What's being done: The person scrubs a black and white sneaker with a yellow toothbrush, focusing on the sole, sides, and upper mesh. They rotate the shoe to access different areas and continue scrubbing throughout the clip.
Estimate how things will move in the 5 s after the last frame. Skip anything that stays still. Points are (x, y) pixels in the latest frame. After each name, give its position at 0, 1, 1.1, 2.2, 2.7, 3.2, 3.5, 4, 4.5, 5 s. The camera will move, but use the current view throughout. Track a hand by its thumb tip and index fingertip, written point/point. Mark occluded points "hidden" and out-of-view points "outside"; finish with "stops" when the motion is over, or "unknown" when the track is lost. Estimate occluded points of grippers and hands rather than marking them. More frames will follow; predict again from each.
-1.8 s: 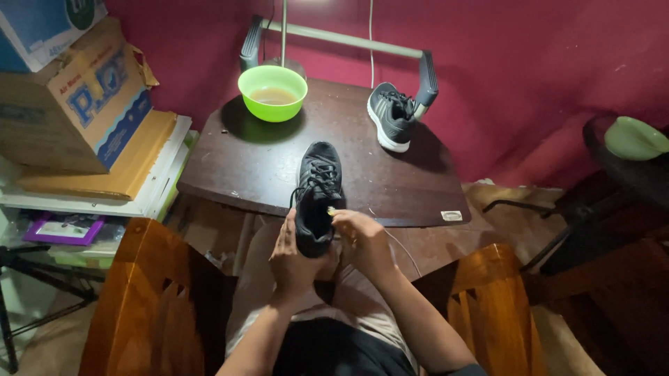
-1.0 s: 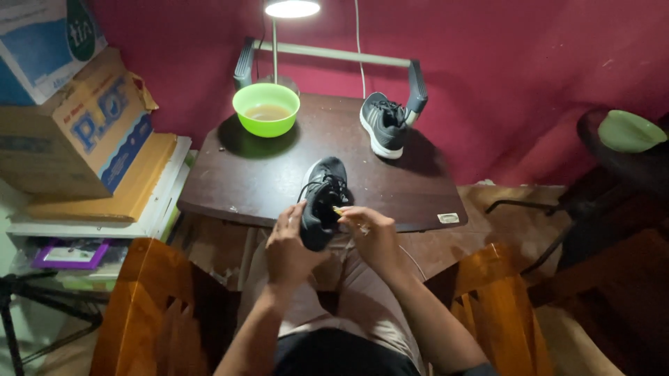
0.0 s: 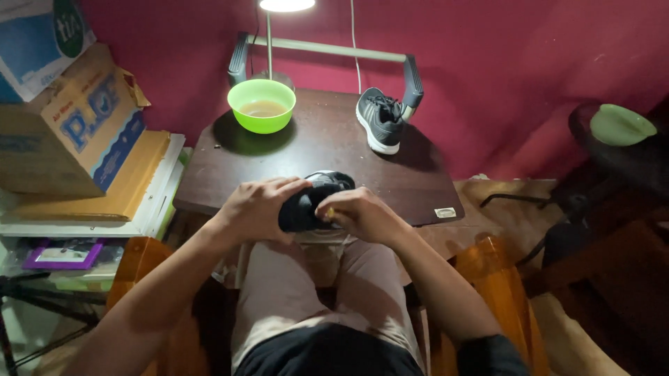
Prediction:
yellow toothbrush: (329, 213) (335, 221) (345, 217) (353, 225) (348, 228) (339, 230) (347, 220) (345, 231) (347, 229) (350, 247)
left hand: (290, 240)/(309, 179) (294, 235)/(305, 188) (294, 235)/(304, 190) (310, 243)/(315, 196) (311, 245)/(312, 200) (309, 243)/(310, 197) (311, 244)/(311, 198) (311, 249)/(312, 200) stops
right hand: (333, 210)/(323, 210) (343, 217)/(326, 211) (347, 221)/(331, 214) (350, 223)/(339, 219) (346, 230)/(335, 226) (335, 228)/(326, 222) (350, 230)/(331, 219) (342, 230)/(330, 225) (345, 241)/(337, 231) (347, 254)/(341, 251)

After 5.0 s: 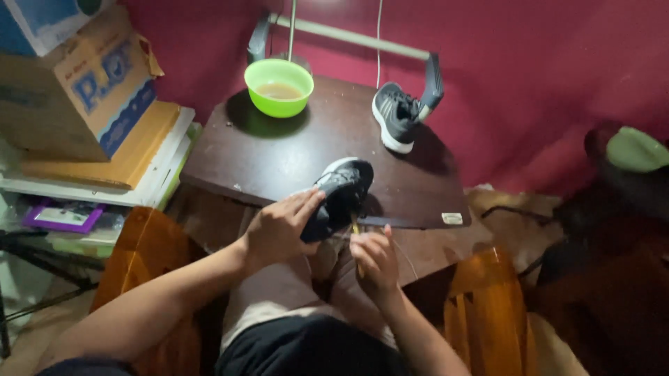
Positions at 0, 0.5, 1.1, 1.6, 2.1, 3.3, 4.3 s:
yellow toothbrush: (358, 240) (370, 228) (362, 231) (353, 228) (348, 236) (350, 219) (355, 228)
right hand: (354, 247)/(348, 243) (368, 227)/(371, 212) (354, 227)/(351, 219) (347, 223)/(346, 209) (341, 229)/(341, 219) (351, 224)/(343, 217) (349, 218)/(345, 212)

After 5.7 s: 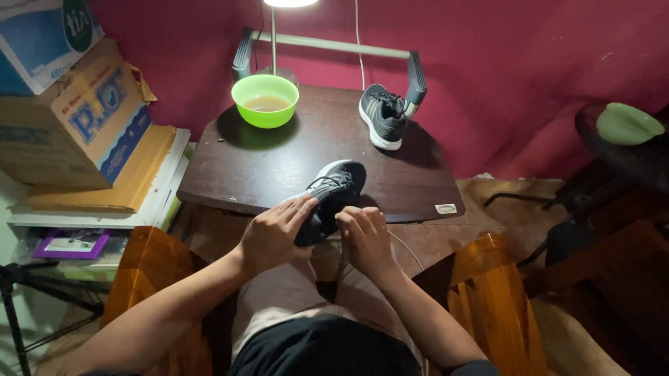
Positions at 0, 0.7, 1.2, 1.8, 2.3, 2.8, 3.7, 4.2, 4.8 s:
yellow toothbrush: (344, 228) (344, 223) (349, 228) (344, 226) (334, 227) (323, 233) (332, 232) (329, 231) (340, 234)
right hand: (343, 230)/(337, 221) (344, 220)/(338, 214) (346, 221)/(336, 212) (346, 225)/(330, 215) (336, 234)/(322, 231) (324, 260)/(318, 250) (340, 234)/(334, 242) (345, 226)/(341, 239) (347, 247)/(359, 268)

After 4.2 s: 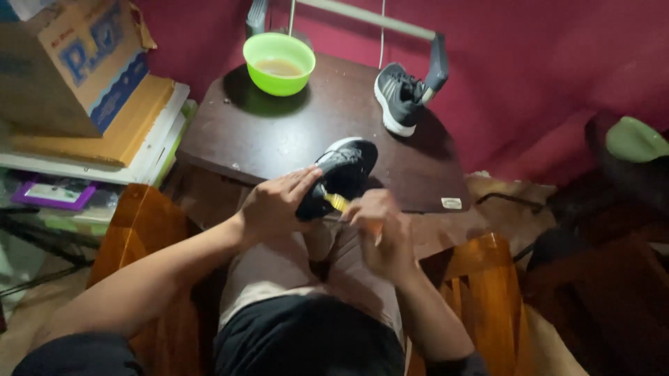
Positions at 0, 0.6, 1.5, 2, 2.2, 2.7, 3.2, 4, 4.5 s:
black and white sneaker: (338, 176) (337, 171) (339, 175) (338, 177) (339, 175) (339, 177) (338, 175) (325, 170) (328, 170)
yellow toothbrush: (347, 210) (357, 214) (365, 211) (364, 213) (358, 217) (362, 213) (364, 205) (364, 193) (473, 213)
left hand: (314, 217)/(320, 167) (315, 217)/(320, 164) (319, 214)/(320, 167) (318, 217)/(322, 169) (316, 218)/(324, 172) (317, 218)/(323, 171) (316, 216)/(320, 170) (307, 206)/(307, 162) (303, 206)/(295, 175)
right hand: (365, 206)/(359, 220) (363, 229)/(374, 252) (365, 246)/(375, 264) (357, 254)/(376, 263) (352, 259)/(376, 269) (351, 238)/(375, 259) (353, 234)/(380, 257) (391, 220)/(385, 222) (456, 239)/(459, 221)

